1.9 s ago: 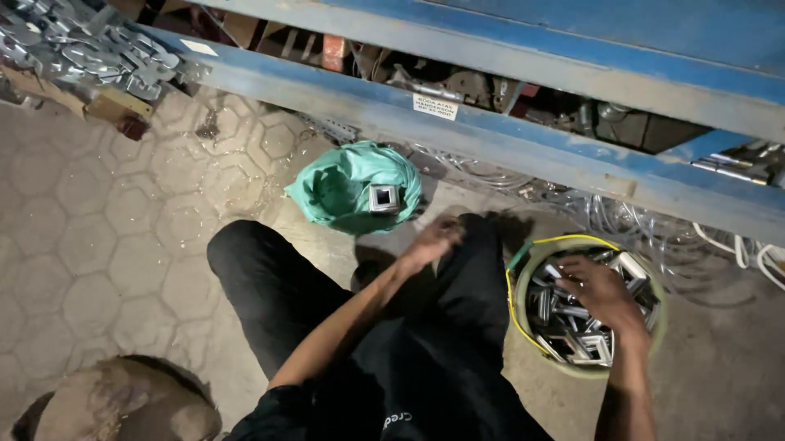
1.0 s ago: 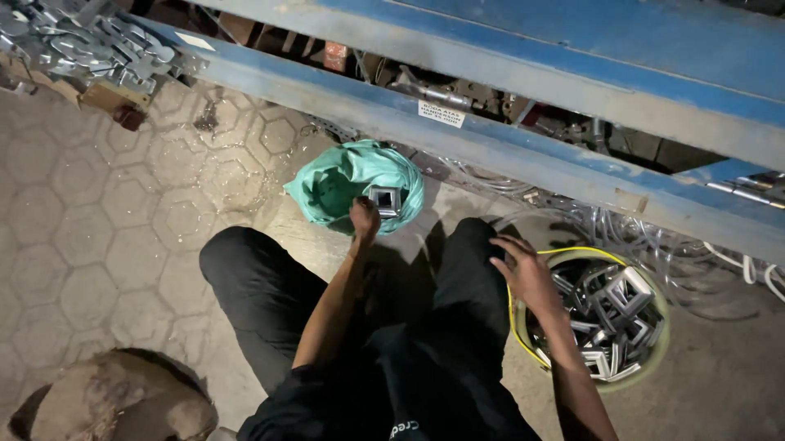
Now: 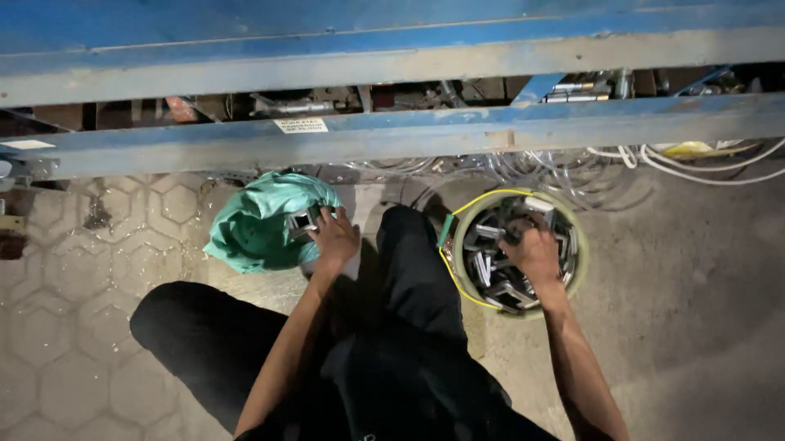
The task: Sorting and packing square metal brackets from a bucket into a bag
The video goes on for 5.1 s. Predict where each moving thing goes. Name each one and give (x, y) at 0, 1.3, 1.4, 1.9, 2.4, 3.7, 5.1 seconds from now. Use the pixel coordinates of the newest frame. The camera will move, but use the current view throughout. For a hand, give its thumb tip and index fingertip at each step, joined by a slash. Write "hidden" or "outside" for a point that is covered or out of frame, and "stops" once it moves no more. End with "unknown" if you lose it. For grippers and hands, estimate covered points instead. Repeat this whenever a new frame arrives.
stack of square metal brackets: (305, 219) (284, 223) (284, 223) (284, 223) hidden hidden hidden
small bunch of square metal brackets: (520, 229) (372, 227) (366, 230) (354, 227) (297, 221) (309, 217) (301, 225)
bunch of shiny square metal brackets: hidden (512, 217) (512, 217) (512, 217) (512, 217) (512, 217) (530, 203)
left hand: (358, 227)/(342, 213) (360, 222)/(355, 215) (353, 223)/(350, 218) (337, 215)/(321, 202) (313, 231)/(294, 217) (324, 215)/(284, 209) (348, 242)/(321, 206)
right hand: (498, 242)/(512, 236) (383, 216)/(379, 212) (374, 219)/(370, 213) (361, 224)/(359, 213) (364, 227)/(359, 220) (415, 230)/(410, 224) (536, 203)/(542, 195)

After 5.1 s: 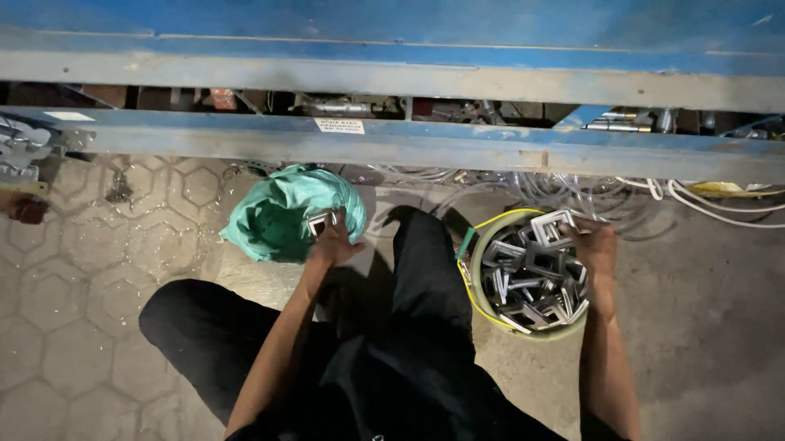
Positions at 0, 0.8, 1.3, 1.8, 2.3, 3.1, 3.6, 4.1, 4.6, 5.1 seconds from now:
small bunch of square metal brackets: (545, 260) (550, 258) (548, 262) (534, 247) (431, 253) (399, 255) (328, 239) (320, 232) (324, 237) (323, 238)
bunch of shiny square metal brackets: (553, 228) hidden hidden hidden (532, 252) stops
left hand: (366, 246)/(343, 208) (370, 250)/(354, 214) (372, 255)/(358, 218) (437, 265)/(438, 232) (441, 288)/(429, 227) (417, 280)/(401, 227) (334, 251)/(323, 222) (332, 222)/(326, 209) (326, 236)/(339, 222) (330, 232)/(340, 223)
right hand: (559, 228)/(566, 221) (579, 253)/(585, 258) (560, 262)/(569, 260) (526, 250)/(534, 243) (437, 260)/(441, 252) (405, 240)/(415, 236) (409, 265)/(412, 252) (413, 263)/(413, 257) (415, 266)/(417, 260) (416, 267)/(419, 261)

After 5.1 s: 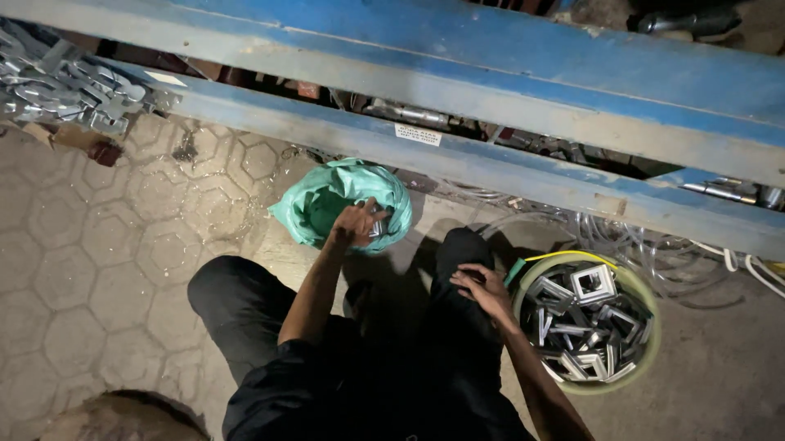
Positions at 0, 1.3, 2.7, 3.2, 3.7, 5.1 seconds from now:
bunch of shiny square metal brackets: (592, 284) (599, 285) (563, 308) (549, 295) (386, 221) (378, 226)
left hand: (377, 221)/(388, 214) (420, 258)/(422, 218) (541, 322)/(580, 282) (526, 320)/(562, 266) (387, 236)/(390, 209) (376, 199)/(359, 219)
right hand: (458, 273)/(460, 267) (566, 293)/(617, 283) (558, 295)/(573, 284) (531, 274)/(541, 269) (477, 255)/(473, 240) (376, 222)/(395, 224)

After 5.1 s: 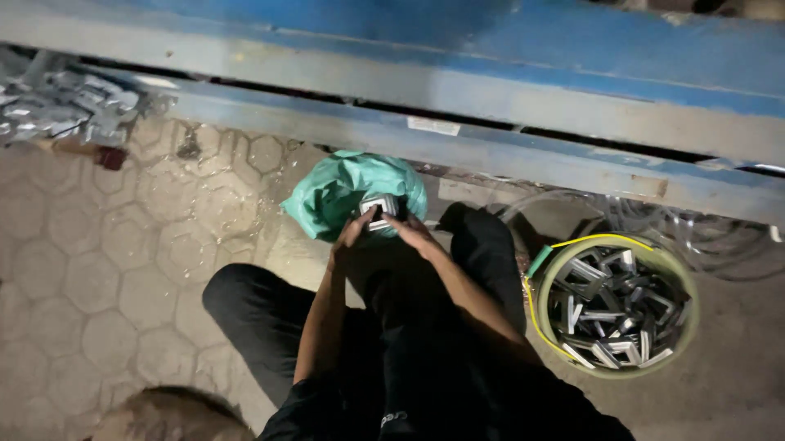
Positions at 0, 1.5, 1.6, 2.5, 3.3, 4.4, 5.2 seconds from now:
bunch of shiny square metal brackets: (378, 212) (359, 194) (357, 186) (335, 195) (335, 195) hidden hidden
nested square metal brackets: hidden hidden (579, 249) (569, 243) (441, 214) (401, 204) (402, 218)
left hand: (376, 183)/(361, 204) (349, 213)/(336, 222) (350, 184)/(349, 185) (477, 227)/(464, 193) (435, 220)/(425, 205) (352, 198)/(321, 190) (349, 195)/(344, 180)
right hand: (377, 206)/(398, 206) (547, 240)/(544, 227) (571, 251)/(569, 240) (573, 256)/(573, 243) (458, 216)/(457, 215) (404, 204)/(412, 203) (396, 208)/(404, 200)

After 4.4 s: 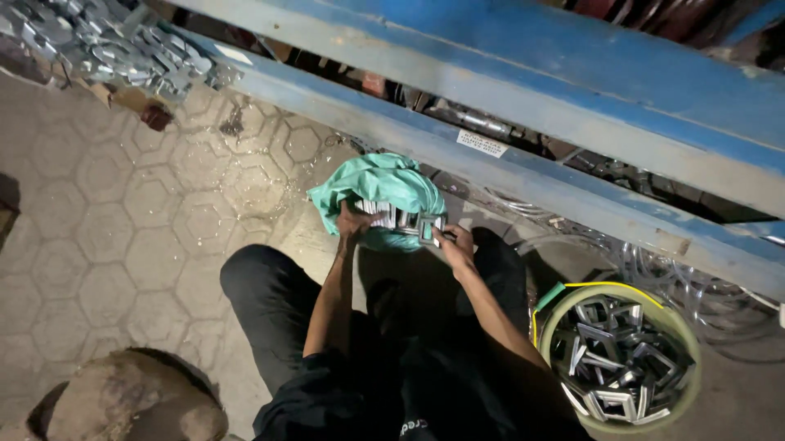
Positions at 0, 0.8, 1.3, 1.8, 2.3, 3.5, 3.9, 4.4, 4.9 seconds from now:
stack of square metal brackets: (395, 218) (398, 223) (404, 222) (411, 223) (422, 221) hidden hidden hidden hidden
nested square metal brackets: (430, 228) (427, 242) (428, 244) (446, 246) (436, 249) (412, 214) (414, 211) (416, 219) (418, 221)
left hand: (384, 211)/(355, 198) (383, 208)/(380, 193) (413, 206)/(414, 206) (432, 214)/(425, 208) (427, 207)/(417, 203) (404, 205)/(398, 210) (398, 201)/(399, 200) (408, 204)/(396, 197) (482, 233)/(476, 210)
right hand: (434, 229)/(441, 229) (424, 231)/(433, 224) (425, 237)/(427, 221) (445, 233)/(448, 221) (441, 246)/(446, 234) (420, 207)/(429, 197) (421, 217)/(433, 201) (495, 249)/(495, 238) (584, 357)/(571, 334)

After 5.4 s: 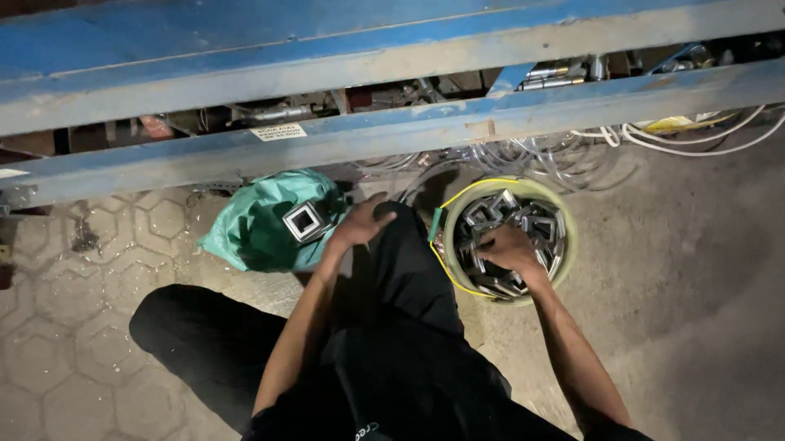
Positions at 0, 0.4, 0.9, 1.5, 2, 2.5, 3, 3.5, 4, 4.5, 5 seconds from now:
small bunch of square metal brackets: hidden (488, 240) (481, 225) (398, 230) (291, 227) (301, 223) stops
nested square metal brackets: hidden hidden hidden hidden hidden hidden hidden (517, 219) (528, 220) (479, 216) (405, 215)
square metal bracket: hidden hidden hidden hidden hidden hidden hidden (498, 255) (477, 229) (469, 216) (397, 215)
left hand: (395, 213)/(386, 194) (477, 251)/(488, 219) (471, 220)/(478, 206) (388, 219)/(393, 208) (286, 217)/(283, 219) (295, 226)/(278, 202) (385, 216)/(381, 187) (496, 271)/(500, 249) (472, 236)/(466, 217) (477, 234)/(465, 211) (402, 239)/(374, 197)
right hand: (474, 253)/(482, 245) (488, 242)/(492, 239) (501, 217)/(494, 220) (407, 216)/(411, 218) (303, 213)/(309, 208) (342, 207)/(341, 197) (482, 249)/(489, 243) (527, 225)/(524, 223) (548, 222)/(544, 221) (479, 214)/(481, 205) (422, 218)/(420, 206)

